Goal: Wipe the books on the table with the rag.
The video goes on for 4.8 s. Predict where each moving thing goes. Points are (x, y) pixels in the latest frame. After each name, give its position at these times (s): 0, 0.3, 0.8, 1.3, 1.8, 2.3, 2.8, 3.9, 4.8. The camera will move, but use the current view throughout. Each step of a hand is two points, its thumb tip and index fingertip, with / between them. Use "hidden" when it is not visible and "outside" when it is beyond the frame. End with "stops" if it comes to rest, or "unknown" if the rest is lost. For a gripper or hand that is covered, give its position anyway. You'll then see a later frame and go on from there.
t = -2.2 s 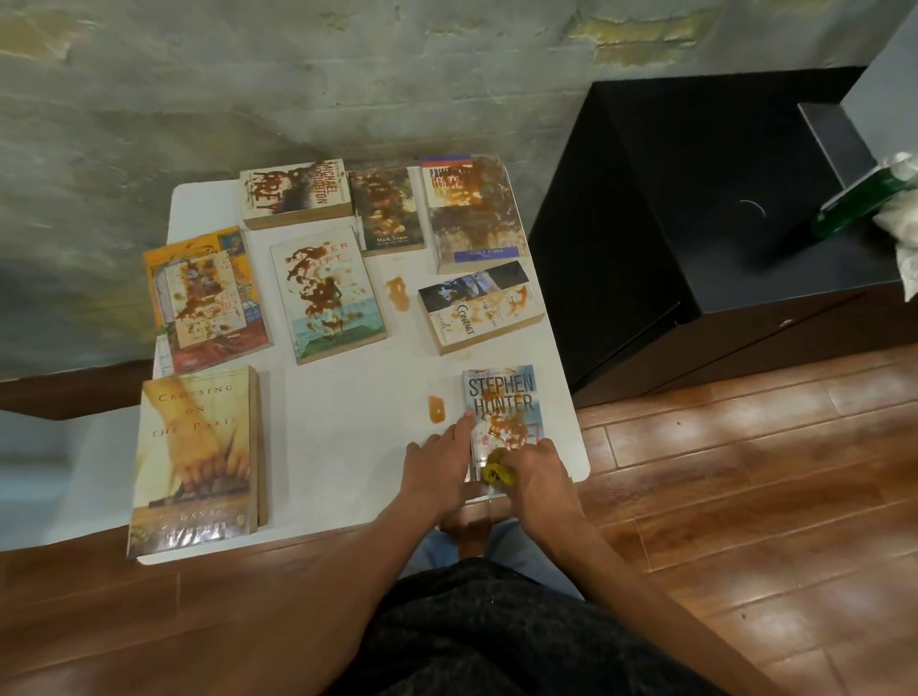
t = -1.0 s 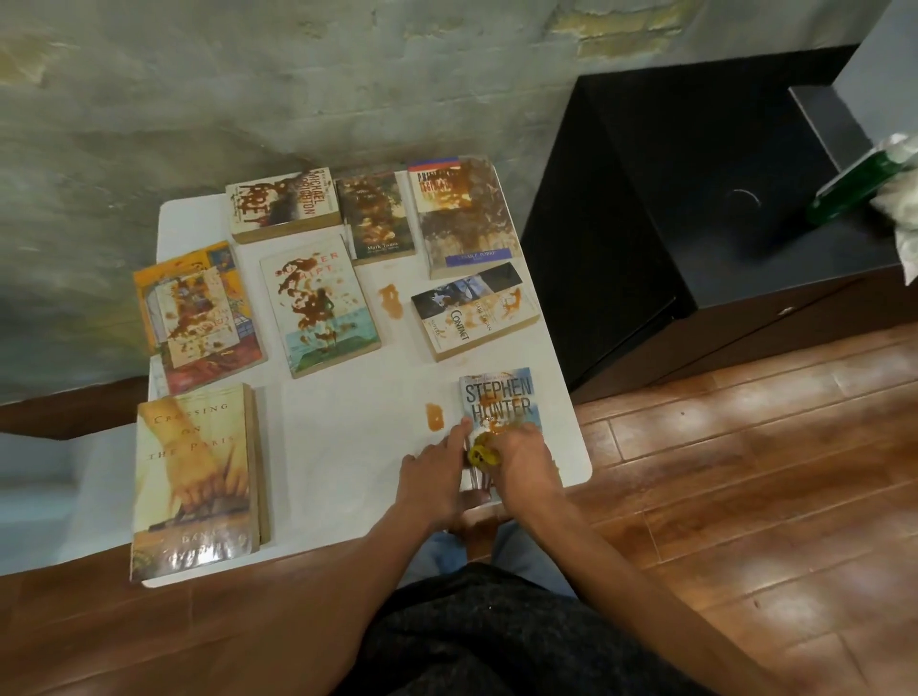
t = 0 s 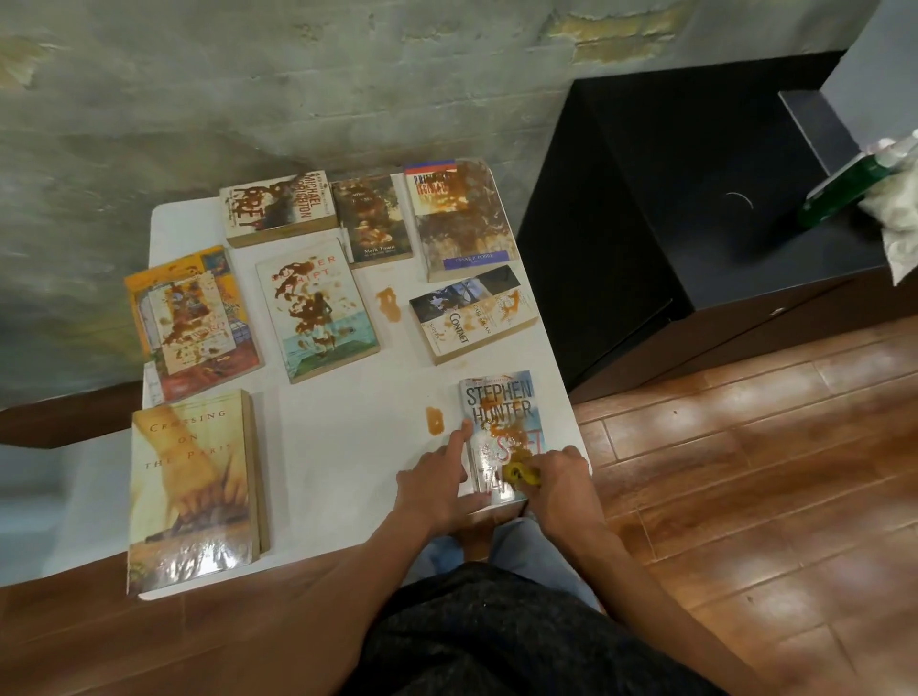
olive-yellow rag: (521, 471) (518, 472) (523, 470) (529, 459) (529, 459) (528, 449) (525, 447) (497, 471) (521, 467)
left hand: (497, 491)/(465, 418) (497, 491)/(466, 418) (499, 488)/(466, 418) (495, 491)/(466, 418) (497, 491)/(468, 418) (495, 496)/(468, 420) (498, 492)/(467, 420) (499, 490)/(466, 419) (519, 488)/(468, 415)
right hand: (525, 478)/(523, 460) (524, 479)/(520, 461) (525, 478)/(528, 462) (528, 472)/(531, 460) (522, 469)/(529, 459) (523, 462)/(529, 451) (522, 462)/(527, 447) (501, 481)/(502, 461) (510, 478)/(521, 452)

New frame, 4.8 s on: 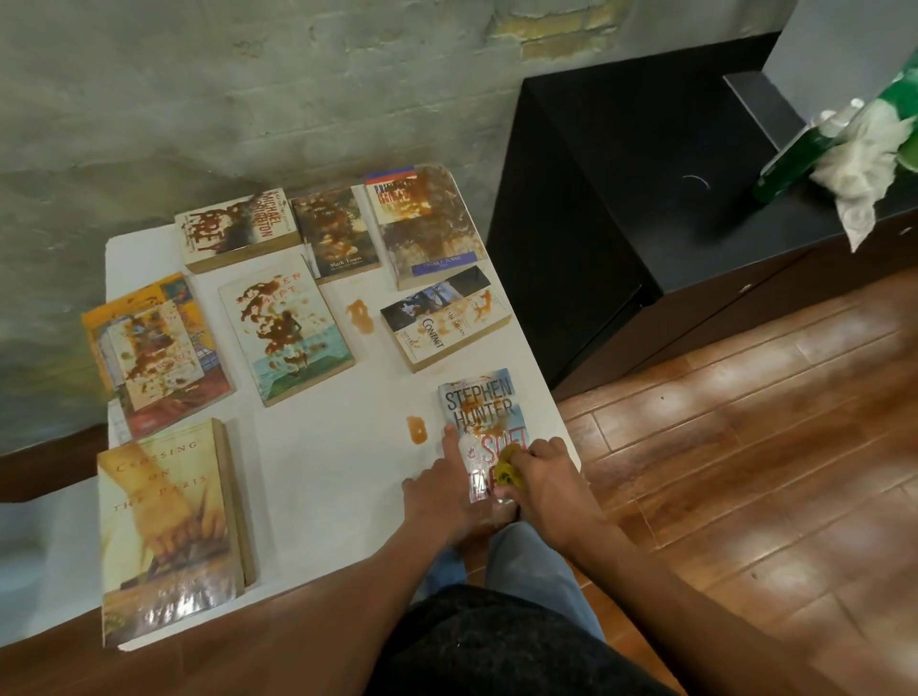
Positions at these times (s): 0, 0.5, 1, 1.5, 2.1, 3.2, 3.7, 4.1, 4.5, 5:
olive-yellow rag: (508, 468) (515, 453) (515, 453) (508, 437) (506, 430) (504, 398) (493, 390) (493, 395) (495, 387) (488, 394)
left hand: (508, 490)/(450, 421) (492, 478)/(444, 423) (495, 482)/(446, 420) (494, 481)/(446, 418) (494, 478)/(446, 418) stops
right hand: (497, 480)/(507, 453) (517, 466)/(508, 433) (519, 465)/(511, 430) (506, 446)/(503, 418) (503, 440)/(502, 419) (501, 409)/(503, 396) (496, 400)/(492, 391) (494, 405)/(490, 388) (498, 397)/(489, 376) (492, 406)/(479, 387)

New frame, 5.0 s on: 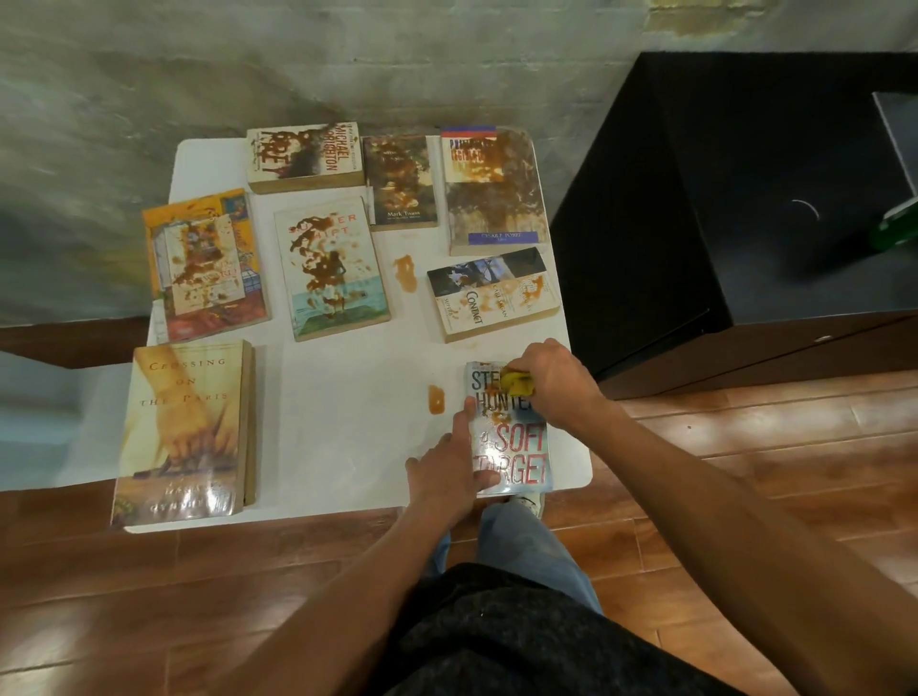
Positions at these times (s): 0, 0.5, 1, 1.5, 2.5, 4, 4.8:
olive-yellow rag: (516, 383) (496, 378) (496, 374) (488, 369) (504, 394) (495, 429) (527, 426)
left hand: (502, 463)/(468, 398) (502, 462)/(468, 397) (503, 461)/(469, 400) (501, 462)/(468, 400) (500, 464)/(466, 399) (495, 491)/(466, 394) (484, 481)/(468, 425)
right hand: (517, 396)/(509, 373) (495, 387)/(495, 369) (496, 382)/(495, 365) (489, 378)/(488, 358) (503, 401)/(504, 377) (488, 441)/(492, 408) (536, 407)/(535, 414)

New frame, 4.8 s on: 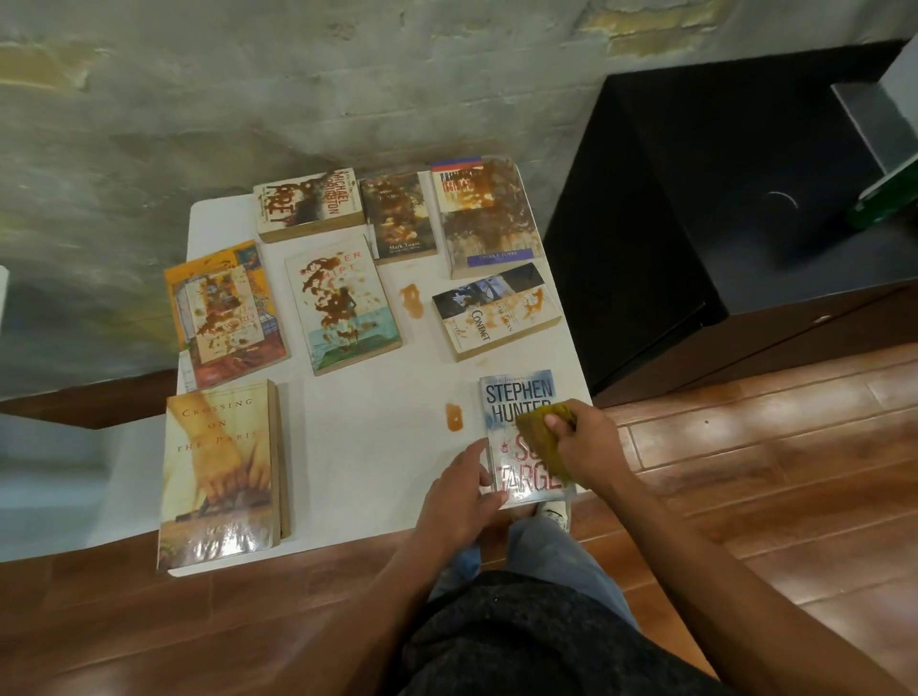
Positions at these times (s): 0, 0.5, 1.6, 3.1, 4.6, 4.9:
olive-yellow rag: (544, 433) (532, 424) (510, 475) (564, 356) (526, 389) (442, 422)
Stephen Hunter Soft Target paperback: (524, 436) (522, 437) (524, 435) (529, 433) (437, 453) (357, 480)
left hand: (509, 491)/(487, 439) (519, 475)/(491, 422) (519, 498)/(483, 473) (522, 451)/(497, 433) (425, 474)/(411, 469) (339, 504)/(330, 497)
right hand: (550, 414)/(550, 420) (536, 437)/(544, 414) (526, 486)/(509, 451) (561, 362)/(572, 351) (520, 379)/(498, 369) (427, 411)/(410, 406)

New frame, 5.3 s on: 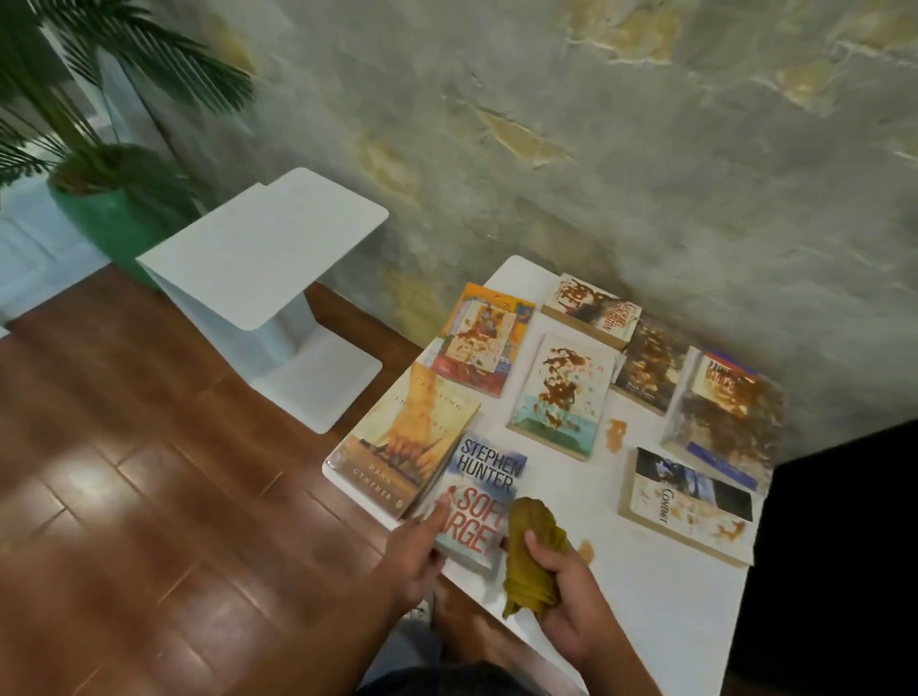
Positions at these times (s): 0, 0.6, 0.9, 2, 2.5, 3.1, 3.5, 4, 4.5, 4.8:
olive-yellow rag: (531, 558) (507, 567) (502, 570) (510, 581) (618, 579) (582, 574) (650, 574) (612, 561) (583, 546) (640, 558)
Stephen Hunter Soft Target paperback: (475, 502) (471, 489) (472, 490) (469, 485) (470, 477) (464, 484) stops
left hand: (454, 510)/(457, 512) (433, 519)/(439, 530) (433, 518)/(435, 530) (463, 527)/(459, 536) (502, 529)/(482, 468) (488, 538)/(482, 474) (485, 536)/(482, 474) (489, 536)/(484, 471) (507, 511)/(489, 474) (584, 494)/(572, 451)
right hand: (517, 538)/(507, 525) (488, 550)/(483, 531) (482, 553)/(481, 533) (527, 553)/(508, 546) (619, 564)/(626, 551) (578, 575)/(584, 581) (650, 558)/(655, 561) (603, 540)/(615, 556) (582, 522)/(583, 517) (655, 539)/(642, 529)

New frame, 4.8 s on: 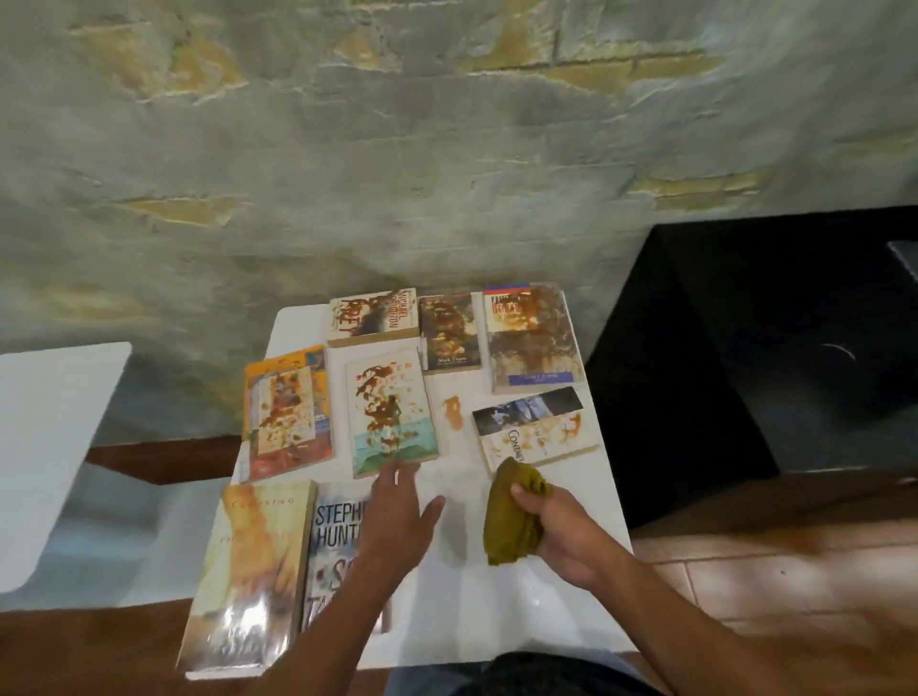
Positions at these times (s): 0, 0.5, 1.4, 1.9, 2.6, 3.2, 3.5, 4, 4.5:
olive-yellow rag: (512, 512) (567, 500) (578, 521) (612, 556) (623, 574) (587, 558) (585, 554) (578, 547) (552, 553)
white and black Contact paperback: (534, 428) (535, 430) (542, 449) (550, 481) (554, 511) stops
left hand: (441, 494)/(414, 462) (505, 433)/(488, 392) (547, 507)/(524, 475) (563, 558)/(536, 510) (553, 589)/(534, 548) (534, 567)/(512, 554) (535, 566)/(513, 556) (537, 567)/(517, 559) (534, 565)/(520, 565)
right hand: (511, 489)/(504, 484) (576, 482)/(567, 481) (585, 496)/(580, 495) (605, 527)/(601, 522) (617, 543)/(610, 541) (582, 573)/(579, 540) (582, 569)/(578, 541) (574, 559)/(580, 536) (556, 559)/(555, 539)

